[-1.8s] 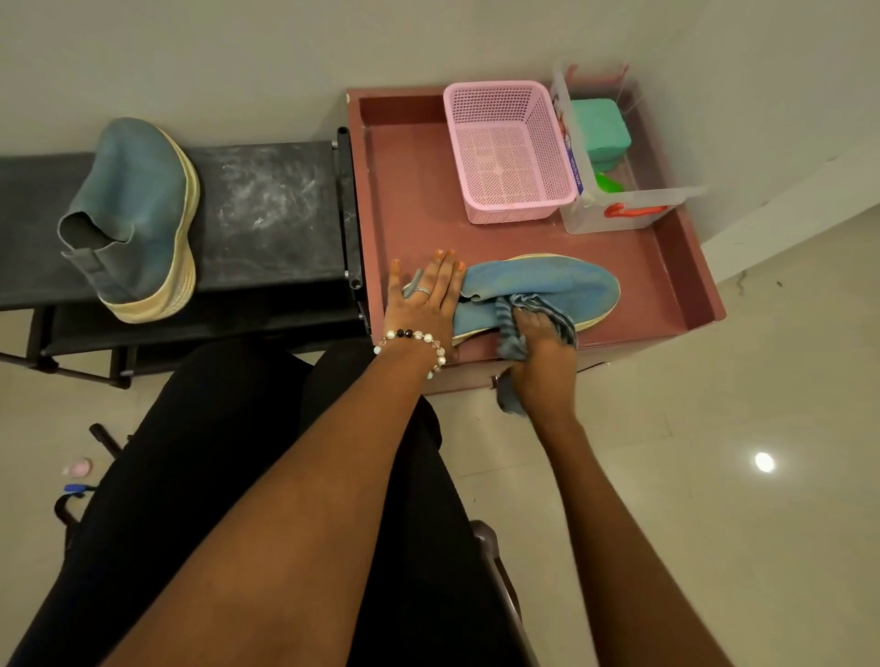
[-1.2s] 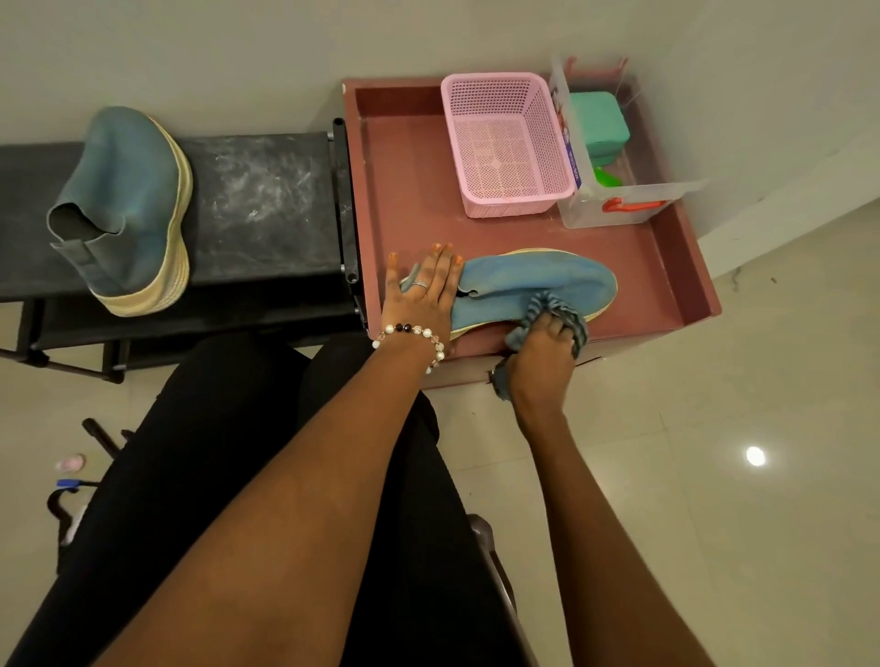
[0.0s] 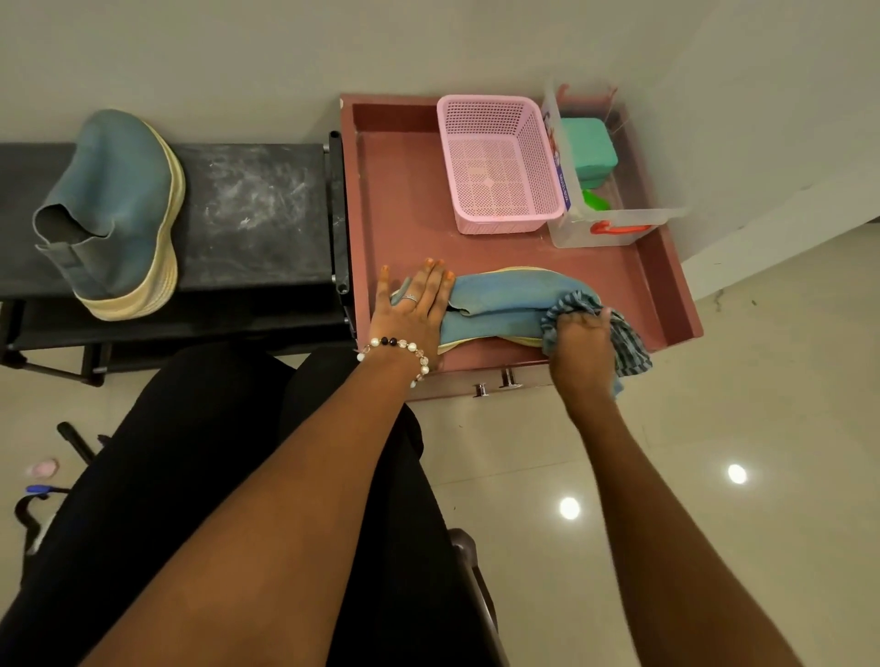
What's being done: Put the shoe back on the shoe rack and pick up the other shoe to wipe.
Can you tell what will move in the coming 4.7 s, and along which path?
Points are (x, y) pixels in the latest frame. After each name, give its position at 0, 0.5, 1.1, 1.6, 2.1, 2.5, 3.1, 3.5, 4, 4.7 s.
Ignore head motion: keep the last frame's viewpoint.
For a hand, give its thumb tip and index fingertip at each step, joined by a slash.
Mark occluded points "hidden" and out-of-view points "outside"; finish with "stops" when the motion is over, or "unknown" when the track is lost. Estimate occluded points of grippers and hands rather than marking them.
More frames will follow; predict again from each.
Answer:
blue checked cloth: (602, 325) (585, 323) (503, 333) (585, 346) (506, 341) (589, 348) (564, 327) (481, 349) (467, 338) (457, 337)
left hand: (445, 339)/(445, 264) (447, 346)/(446, 265) (435, 313)/(450, 263) (443, 331)/(446, 264) (443, 323)/(447, 263) (443, 333)/(446, 264) (444, 341)/(447, 265) (432, 326)/(449, 259) (369, 329)/(411, 251) (378, 328)/(412, 254)
right hand: (565, 341)/(565, 335) (588, 372)/(576, 334) (471, 373)/(455, 332) (529, 368)/(542, 339) (519, 374)/(497, 330) (539, 377)/(547, 332) (555, 379)/(543, 330) (494, 366)/(466, 333) (417, 369)/(423, 325) (419, 373)/(419, 333)

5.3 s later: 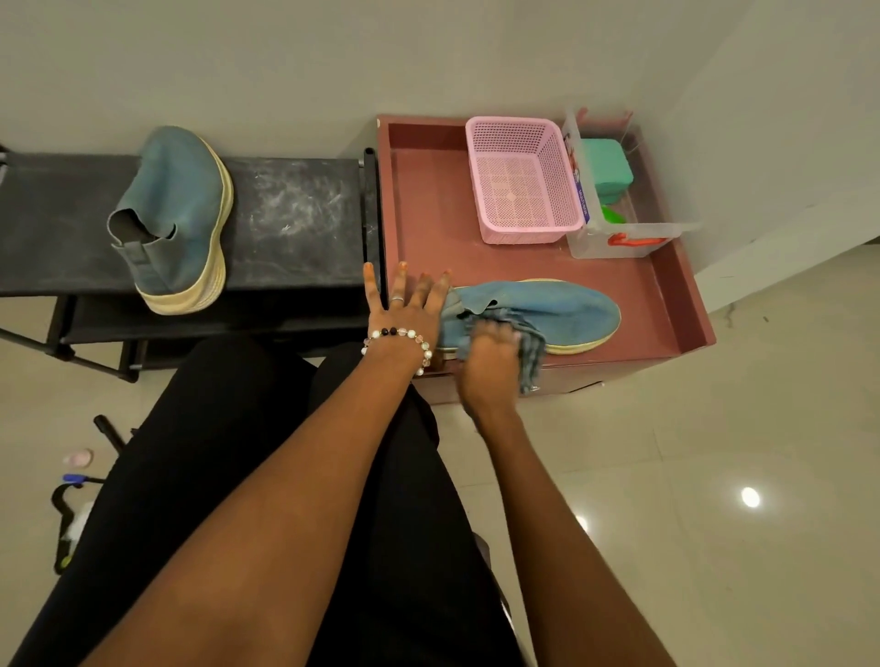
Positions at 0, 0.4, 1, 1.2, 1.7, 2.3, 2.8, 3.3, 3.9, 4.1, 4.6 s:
blue slip-on shoe: (520, 301) (517, 304) (533, 315) (544, 318) (535, 312) (531, 301) (542, 290) (539, 298) (550, 307) (557, 300) (561, 302)
blue checked cloth: (514, 337) (524, 355) (567, 343) (582, 328) (538, 349) (570, 336) (489, 297) (481, 312) (491, 338) (525, 324) (534, 325)
left hand: (412, 331)/(444, 262) (440, 352)/(444, 263) (482, 358)/(466, 284) (503, 365)/(478, 297) (482, 347)/(474, 260) (481, 362)/(491, 256) (429, 332)/(440, 257) (433, 311)/(455, 255) (469, 354)/(482, 273) (471, 358)/(480, 273) (475, 363)/(476, 273)
right hand: (472, 353)/(485, 322) (551, 383)/(507, 331) (570, 359)/(564, 322) (579, 347)/(578, 304) (541, 376)/(531, 330) (575, 317)/(561, 304) (469, 353)/(460, 293) (463, 367)/(458, 329) (501, 365)/(488, 335) (514, 365)/(505, 328) (523, 379)/(522, 330)

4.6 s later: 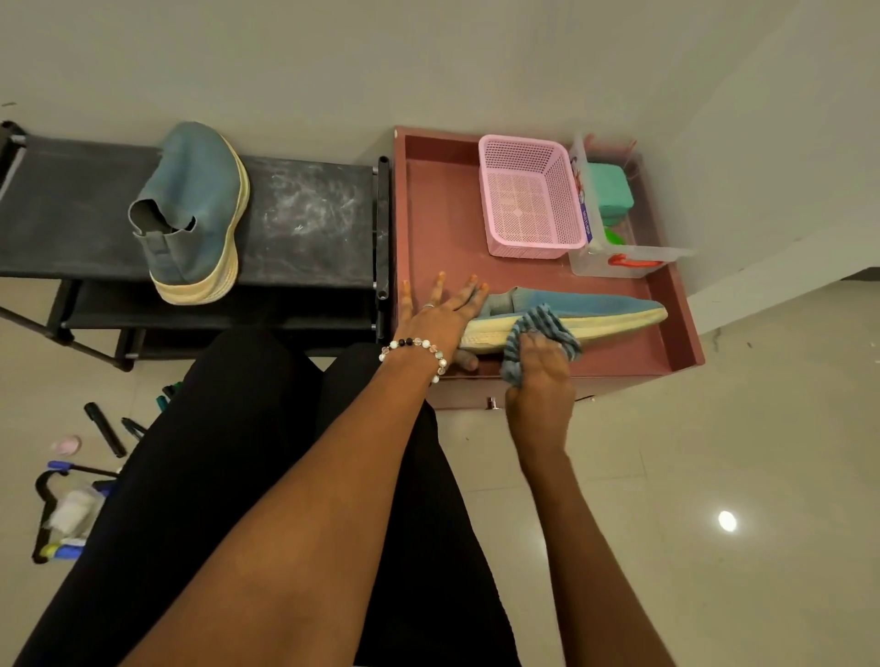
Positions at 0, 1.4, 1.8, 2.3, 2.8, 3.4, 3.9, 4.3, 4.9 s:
blue slip-on shoe: (564, 315) (537, 315) (531, 314) (545, 313) (532, 306) (524, 306) (530, 308) stops
blue checked cloth: (538, 336) (574, 310) (556, 321) (595, 306) (553, 310) (584, 316) (609, 306) (573, 308) (552, 329)
left hand: (478, 369)/(484, 283) (476, 367)/(483, 281) (479, 365)/(483, 282) (490, 365)/(494, 276) (498, 321)/(520, 285) (479, 312)/(508, 277) (478, 319)/(504, 283) (478, 324)/(502, 288) (477, 329)/(505, 292)
right hand: (524, 386)/(526, 340) (542, 348)/(563, 307) (546, 366)/(546, 327) (573, 348)/(590, 319) (547, 370)/(546, 325) (525, 343)/(541, 331) (573, 325)/(591, 292) (565, 355)/(563, 325) (543, 362)/(546, 331)

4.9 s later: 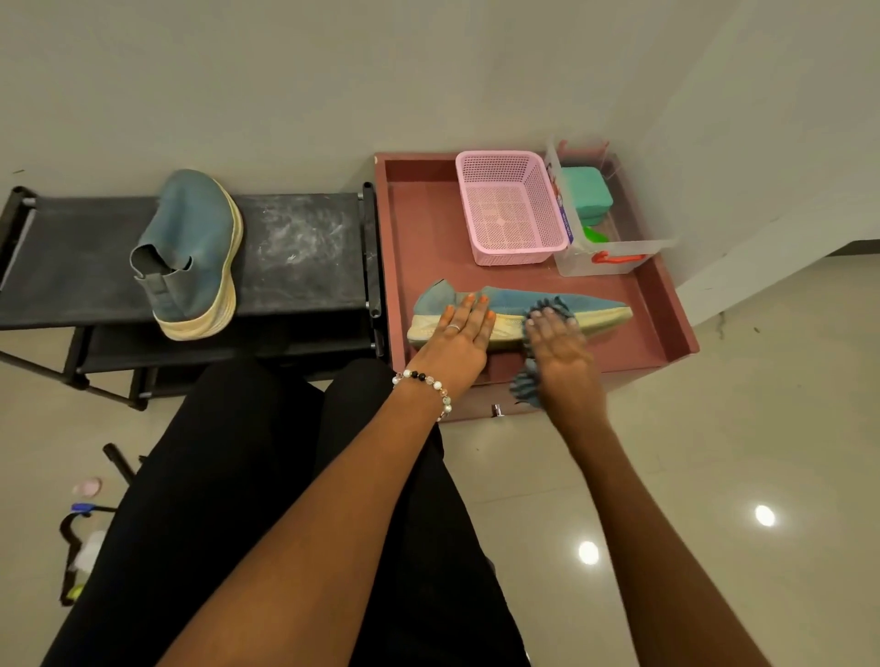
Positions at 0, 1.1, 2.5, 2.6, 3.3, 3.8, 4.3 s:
blue slip-on shoe: (514, 314) (520, 333) (510, 332) (509, 334) (511, 337) (506, 330) (492, 325)
blue checked cloth: (539, 330) (577, 371) (514, 366) (508, 385) (589, 378) (588, 348) (564, 411)
left hand: (465, 337)/(489, 299) (465, 349)/(491, 309) (474, 362)/(470, 326) (465, 358)/(469, 325) (458, 348)/(469, 320) (466, 343)/(478, 316) (459, 354)/(477, 334)
right hand: (532, 363)/(534, 333) (571, 398)/(581, 359) (504, 395)/(506, 348) (528, 399)/(512, 355) (610, 356)/(586, 342) (567, 354)/(552, 326) (563, 381)/(567, 374)

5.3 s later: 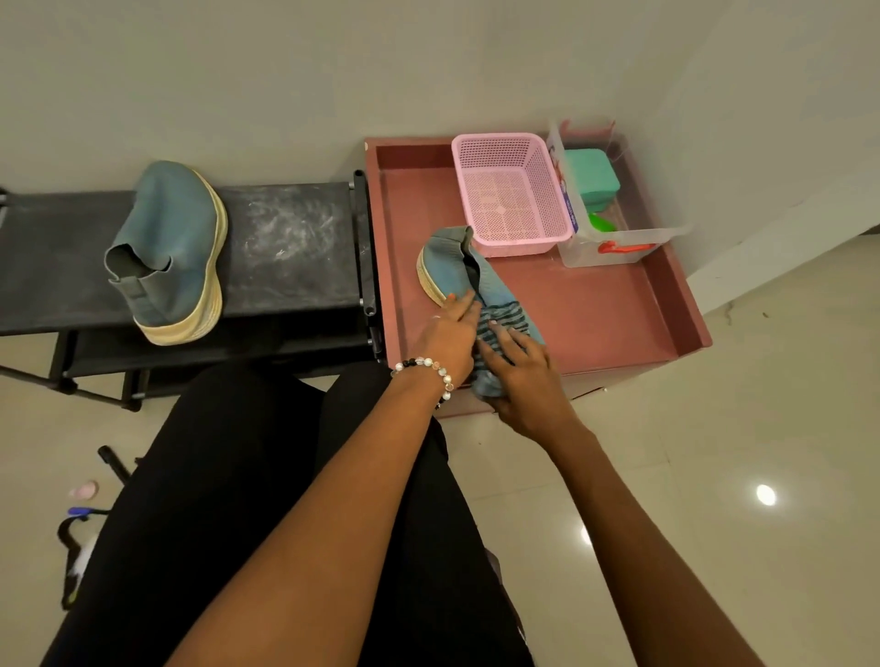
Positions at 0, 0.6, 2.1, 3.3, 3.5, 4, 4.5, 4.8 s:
blue checked cloth: (498, 341) (491, 319) (497, 346) (479, 310) (503, 349) (476, 305) (517, 375) (477, 308)
left hand: (454, 344)/(473, 295) (444, 349)/(463, 308) stops
right hand: (489, 405)/(486, 347) (499, 359)/(493, 321) (503, 377)/(498, 342) (475, 322)/(481, 293) (512, 394)/(501, 345) (473, 325)/(474, 291) (538, 403)/(513, 364) (477, 318)/(480, 303)

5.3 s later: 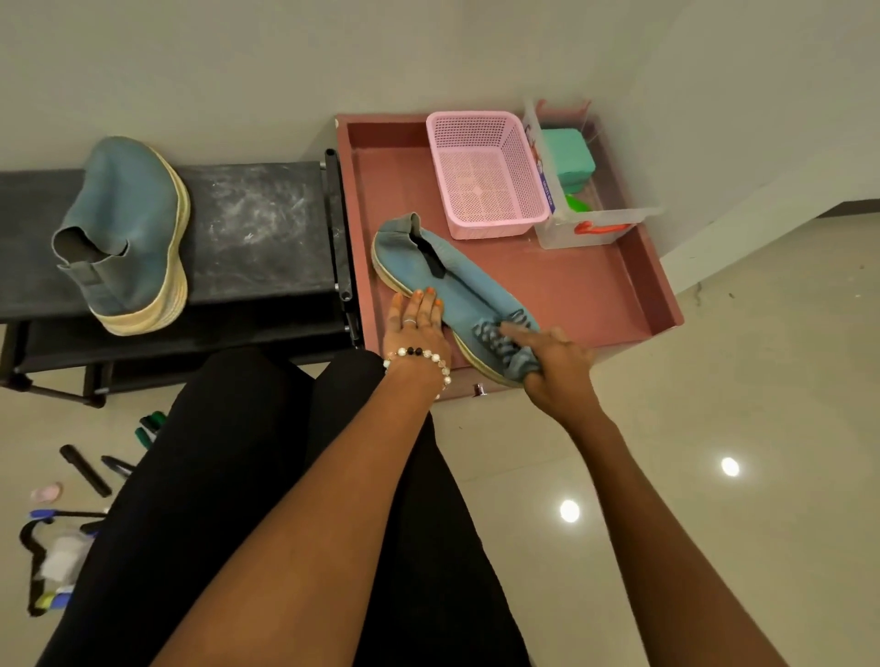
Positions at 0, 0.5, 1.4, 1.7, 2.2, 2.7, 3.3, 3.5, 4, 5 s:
blue slip-on shoe: (461, 297) (456, 278) (449, 280) (446, 277) (444, 281) (445, 275) (440, 274) (446, 277) (432, 273) (451, 284)
blue checked cloth: (506, 345) (473, 349) (477, 364) (460, 325) (475, 364) (461, 324) (451, 303) (459, 321) (441, 283) (513, 266)
left hand: (430, 329)/(436, 288) (418, 332)/(451, 294) (432, 337)/(445, 295) (437, 339)/(441, 299) (428, 342)/(441, 296) (441, 348)/(438, 302) (438, 343)/(431, 308) (439, 344)/(436, 302) (440, 347)/(435, 303) (465, 332)/(459, 289)
right hand: (533, 368)/(504, 326) (485, 381)/(467, 335) (499, 393)/(475, 359) (464, 344)/(459, 308) (492, 377)/(475, 349) (469, 341)/(459, 309) (463, 303)/(448, 282) (470, 331)/(460, 301) (459, 286)/(443, 270) (515, 271)/(505, 257)

